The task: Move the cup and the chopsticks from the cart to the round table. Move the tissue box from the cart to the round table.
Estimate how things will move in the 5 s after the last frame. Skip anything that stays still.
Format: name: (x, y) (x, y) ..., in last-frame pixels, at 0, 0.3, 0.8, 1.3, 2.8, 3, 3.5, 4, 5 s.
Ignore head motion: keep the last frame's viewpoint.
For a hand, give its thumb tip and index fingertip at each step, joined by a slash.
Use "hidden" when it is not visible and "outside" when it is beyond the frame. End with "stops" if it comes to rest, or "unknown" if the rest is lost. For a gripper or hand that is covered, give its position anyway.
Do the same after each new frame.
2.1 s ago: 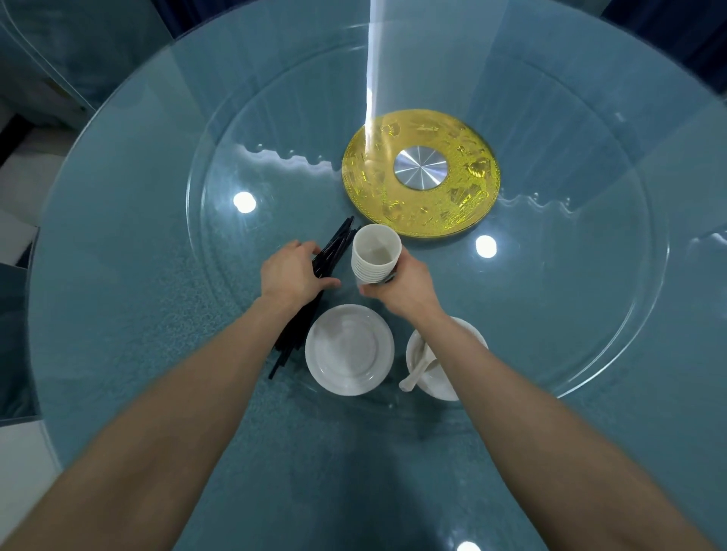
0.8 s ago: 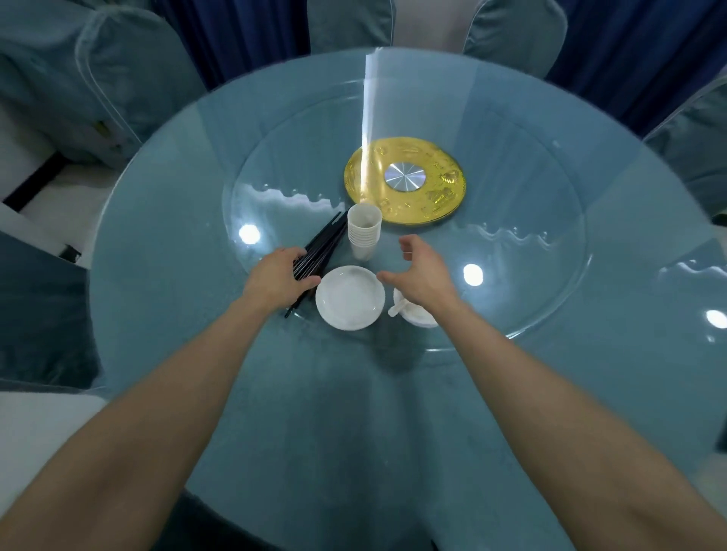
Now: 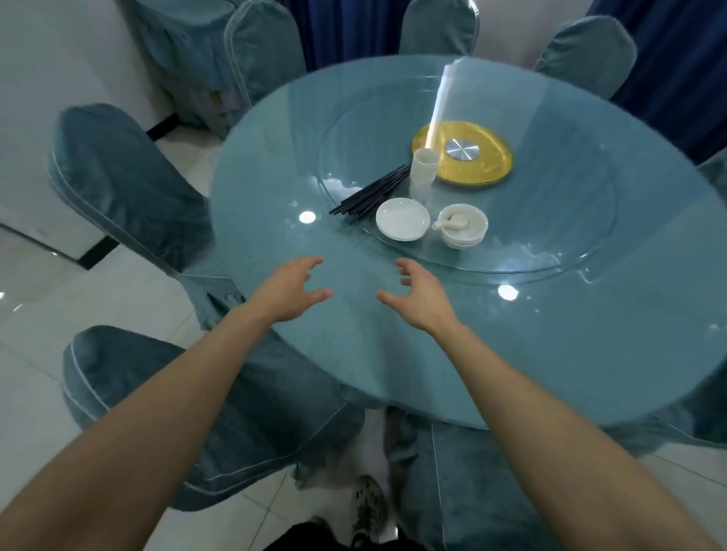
left hand: (332, 291)/(320, 257) (268, 337)/(254, 301) (75, 501)/(59, 457) outside outside outside outside outside unknown
right hand: (376, 294)/(397, 263) (316, 335)/(338, 296) (115, 483)/(139, 410) outside outside outside outside outside outside

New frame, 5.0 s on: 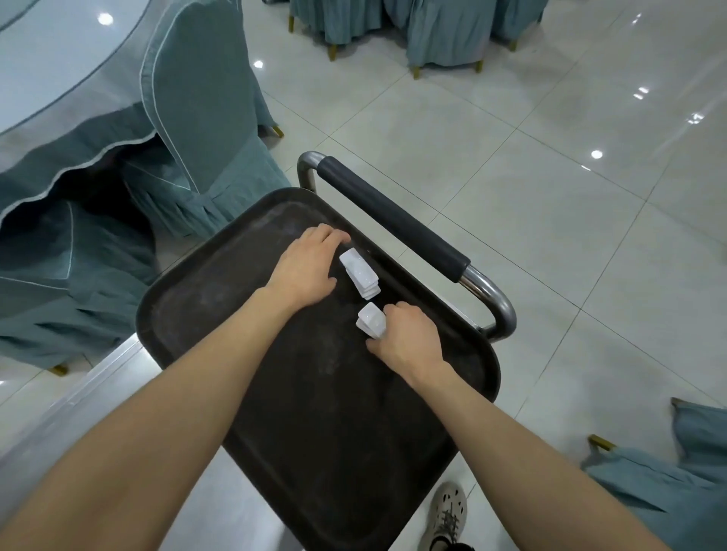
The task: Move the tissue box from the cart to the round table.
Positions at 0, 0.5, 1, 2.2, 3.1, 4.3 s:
stack of white rectangular rests: (371, 320) (374, 321) (390, 335) outside outside outside
stack of white rectangular rests: (360, 273) (366, 282) (366, 286) (631, 465) outside outside
left hand: (331, 280)/(345, 239) (352, 279)/(376, 266) (356, 291)/(367, 276) (603, 467)/(626, 454) outside outside
right hand: (368, 340)/(386, 320) (371, 336)/(385, 321) (387, 348)/(399, 335) outside outside outside

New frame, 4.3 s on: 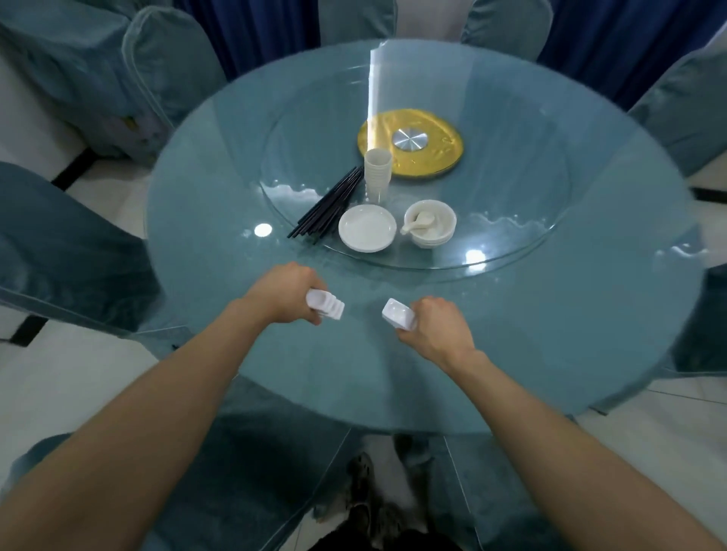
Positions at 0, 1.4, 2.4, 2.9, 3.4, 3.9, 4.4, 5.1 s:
stack of white bowls: (429, 224) (417, 199) (413, 192) stops
stack of white rectangular rests: (399, 315) (421, 234) (422, 229) (426, 224) stops
stack of white rectangular rests: (325, 303) (371, 239) (387, 243) (394, 249) (418, 259) stops
left hand: (317, 322)/(318, 304) (368, 248)/(367, 233) (381, 255)/(375, 243) (393, 257)/(391, 247) (411, 263)/(406, 258) (411, 263)/(408, 257) (409, 267)/(407, 249) (403, 270)/(408, 253)
right hand: (403, 330)/(419, 325) (423, 245)/(432, 244) (426, 242)/(430, 233) (444, 236)/(449, 232) (450, 258)/(452, 255) (450, 259)/(453, 256) (440, 263)/(446, 259) (431, 261)/(437, 264)

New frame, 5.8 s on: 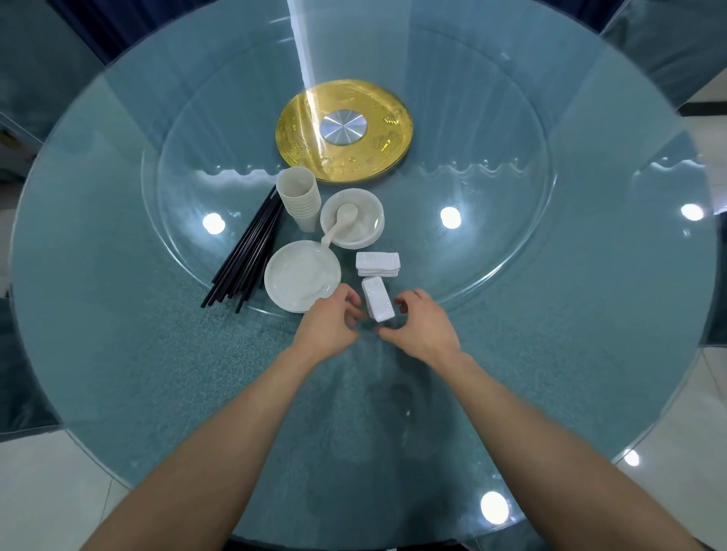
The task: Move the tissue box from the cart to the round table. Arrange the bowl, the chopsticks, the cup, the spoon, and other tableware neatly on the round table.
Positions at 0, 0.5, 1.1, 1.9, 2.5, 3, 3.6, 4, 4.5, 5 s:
small white plate: (302, 276) (302, 276) (302, 276) (302, 276) (301, 276) (301, 276) (268, 328) (204, 406) (200, 403) (197, 372)
left hand: (348, 333)/(354, 307) (348, 317)/(349, 290) (350, 317)/(350, 285) (352, 323)/(353, 293) (295, 295)/(288, 316) (290, 304)/(290, 313) (256, 346)/(260, 348) (204, 410)/(193, 411) (194, 406)/(176, 397) (264, 297)/(264, 299)
right hand: (376, 329)/(397, 305) (374, 323)/(397, 304) (377, 321)/(400, 315) (401, 307)/(408, 298) (409, 327)/(416, 314) (402, 333)/(406, 324) (330, 318)/(336, 307) (270, 388)/(269, 367) (269, 380)/(279, 352) (318, 291)/(317, 279)

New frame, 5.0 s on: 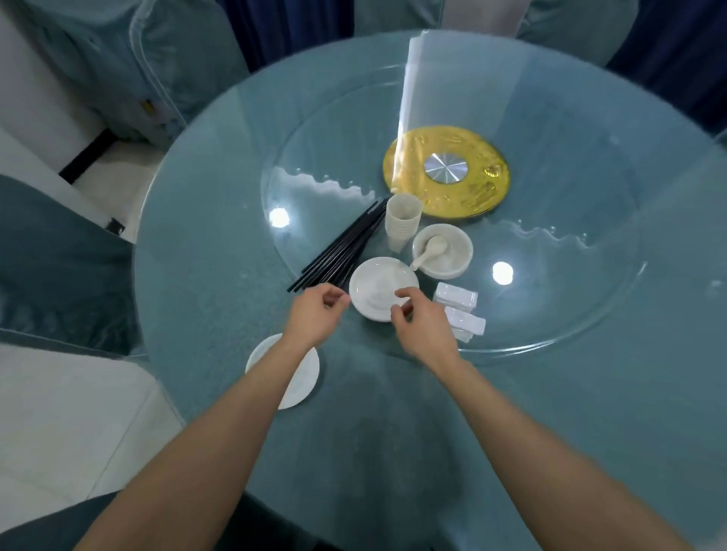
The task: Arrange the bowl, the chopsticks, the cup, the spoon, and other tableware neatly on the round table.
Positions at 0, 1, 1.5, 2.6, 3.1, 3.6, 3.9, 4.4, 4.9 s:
stack of white spoons: (431, 251) (429, 253) (343, 255) (312, 241) stops
left hand: (347, 297)/(345, 299) (409, 264)/(404, 266) (320, 277)/(319, 276) (302, 264)/(297, 256) (388, 254)/(386, 251) (417, 265)/(419, 254) (418, 260)/(412, 250) (421, 264)/(414, 249) (419, 253)/(412, 239)
right hand: (396, 306)/(397, 295) (444, 270)/(443, 263) (408, 277)/(406, 270) (394, 274)/(394, 266) (457, 256)/(479, 253) (461, 260)/(466, 254) (461, 261)/(466, 253) (461, 265)/(474, 257) (468, 258)/(477, 243)

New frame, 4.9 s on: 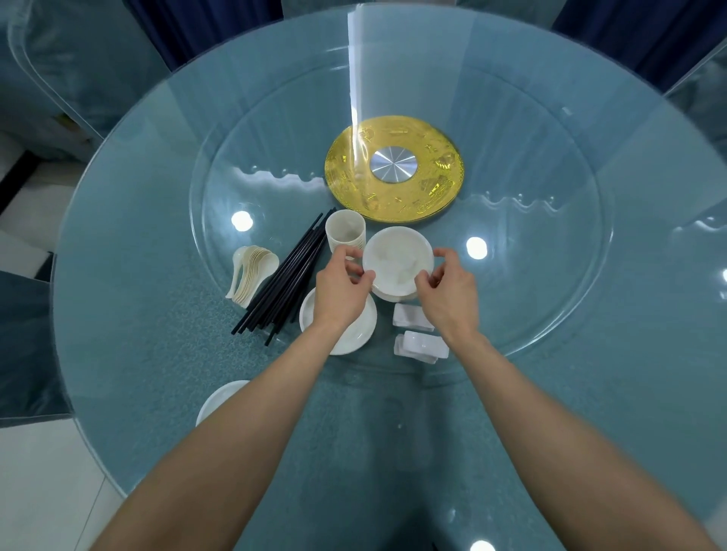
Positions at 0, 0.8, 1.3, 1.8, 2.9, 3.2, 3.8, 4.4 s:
small white bowl: (398, 260) (222, 413) (230, 435) stops
single white rectangular rest: hidden (425, 345) (425, 345) (429, 345) (327, 406) (303, 428) (308, 431) (308, 431)
left hand: (371, 274)/(361, 260) (212, 420)/(203, 402) (204, 409)/(190, 397) (304, 362)/(303, 353) (263, 376)/(264, 368) (235, 395)/(237, 387) (263, 342)/(257, 345) (280, 326)/(272, 342)
right hand: (425, 273)/(433, 254) (266, 400)/(272, 386) (278, 396)/(291, 381) (397, 354)/(398, 341) (331, 410)/(344, 398) (307, 425)/(323, 421) (308, 375)/(323, 359) (325, 363)/(336, 353)

